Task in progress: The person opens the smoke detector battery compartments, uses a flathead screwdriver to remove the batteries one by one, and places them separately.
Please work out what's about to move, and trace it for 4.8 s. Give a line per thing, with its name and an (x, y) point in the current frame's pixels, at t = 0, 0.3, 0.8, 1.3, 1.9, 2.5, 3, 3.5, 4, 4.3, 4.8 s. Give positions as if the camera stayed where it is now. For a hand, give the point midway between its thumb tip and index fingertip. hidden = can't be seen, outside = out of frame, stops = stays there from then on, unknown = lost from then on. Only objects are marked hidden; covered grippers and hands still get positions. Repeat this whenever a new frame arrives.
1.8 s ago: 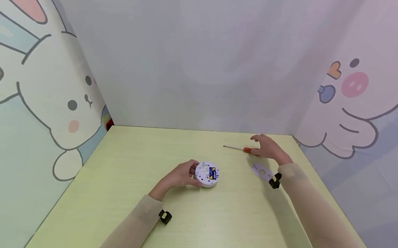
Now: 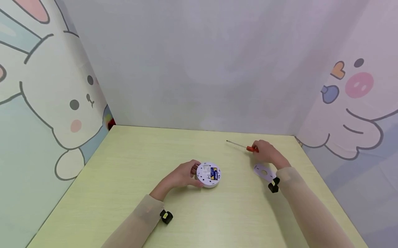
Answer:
orange-handled flathead screwdriver: (246, 147) (246, 144) (247, 146) (243, 154) (241, 161) stops
right hand: (256, 152) (255, 150) (257, 153) (250, 161) (250, 165) stops

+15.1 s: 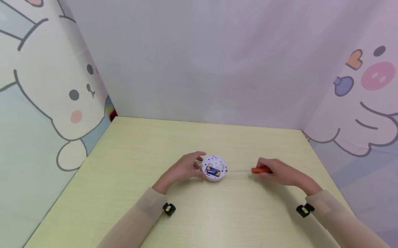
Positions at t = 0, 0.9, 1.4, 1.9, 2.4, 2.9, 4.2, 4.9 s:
orange-handled flathead screwdriver: (252, 170) (249, 150) stops
right hand: (261, 177) (259, 158) stops

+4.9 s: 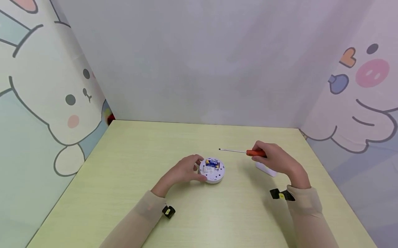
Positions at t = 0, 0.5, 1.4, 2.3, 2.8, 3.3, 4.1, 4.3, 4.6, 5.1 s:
orange-handled flathead screwdriver: (246, 152) (247, 155) (241, 159) (238, 158) (239, 158) (243, 160) (243, 165) stops
right hand: (255, 159) (257, 162) (253, 163) (249, 159) (249, 161) (252, 165) (254, 171) (254, 172) (252, 174) (251, 175)

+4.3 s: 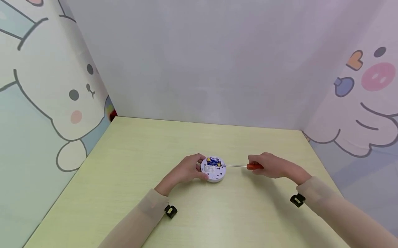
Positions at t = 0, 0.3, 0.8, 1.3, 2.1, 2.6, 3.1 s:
orange-handled flathead screwdriver: (246, 166) (245, 167) (244, 168) (245, 168) (250, 166) (255, 151) (255, 142)
right hand: (257, 173) (254, 175) (253, 176) (253, 176) (258, 174) (264, 158) (263, 147)

